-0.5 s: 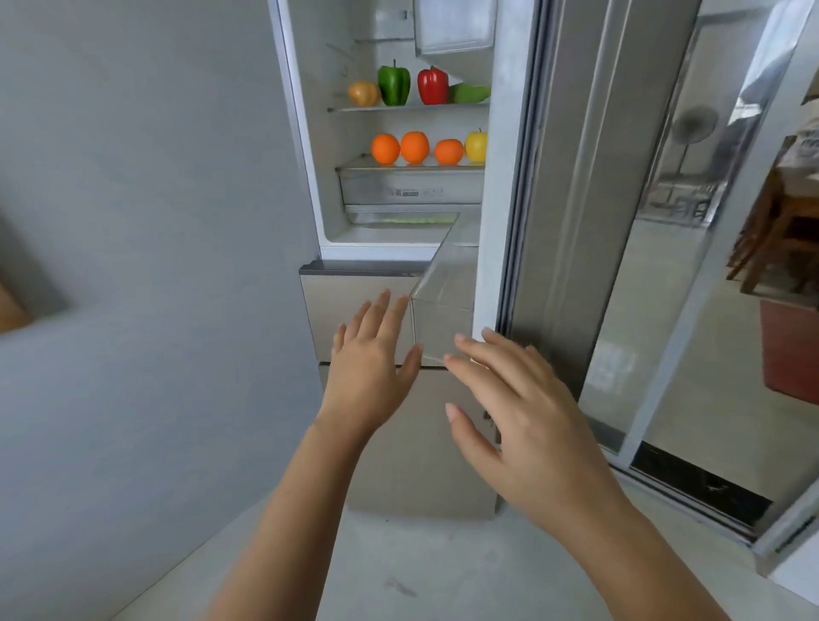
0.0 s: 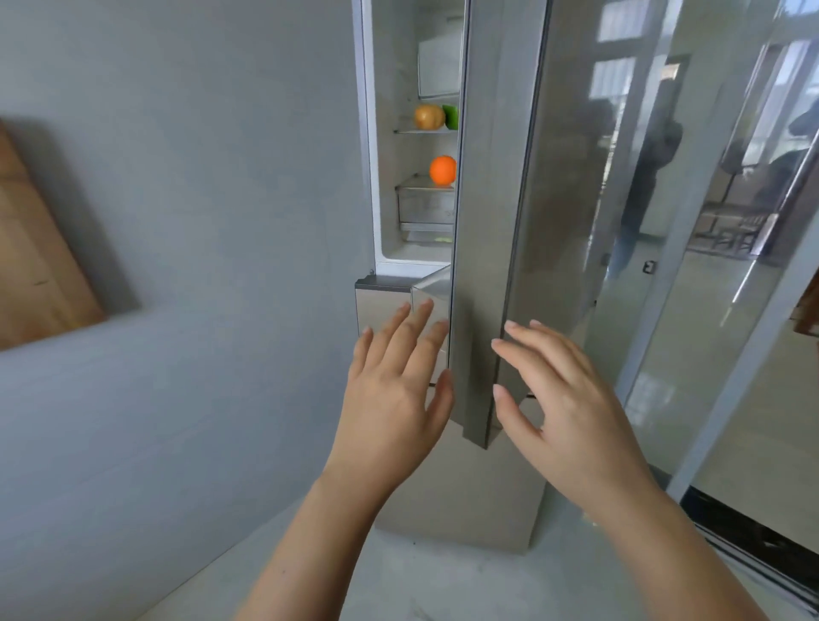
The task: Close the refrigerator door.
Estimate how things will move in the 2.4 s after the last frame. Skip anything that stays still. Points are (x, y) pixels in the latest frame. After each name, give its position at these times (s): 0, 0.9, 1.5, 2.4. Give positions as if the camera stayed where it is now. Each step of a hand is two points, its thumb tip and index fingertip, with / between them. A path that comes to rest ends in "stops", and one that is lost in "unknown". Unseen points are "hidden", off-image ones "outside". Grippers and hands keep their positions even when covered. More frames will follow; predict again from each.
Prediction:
silver refrigerator door: (563, 198) (465, 172) (452, 178) (446, 182)
left hand: (442, 368)/(438, 324) (402, 297)/(403, 277) (390, 274)/(389, 252) (382, 255)/(380, 241)
right hand: (502, 379)/(498, 343) (438, 289)/(442, 262) (417, 258)/(422, 244) (408, 250)/(412, 238)

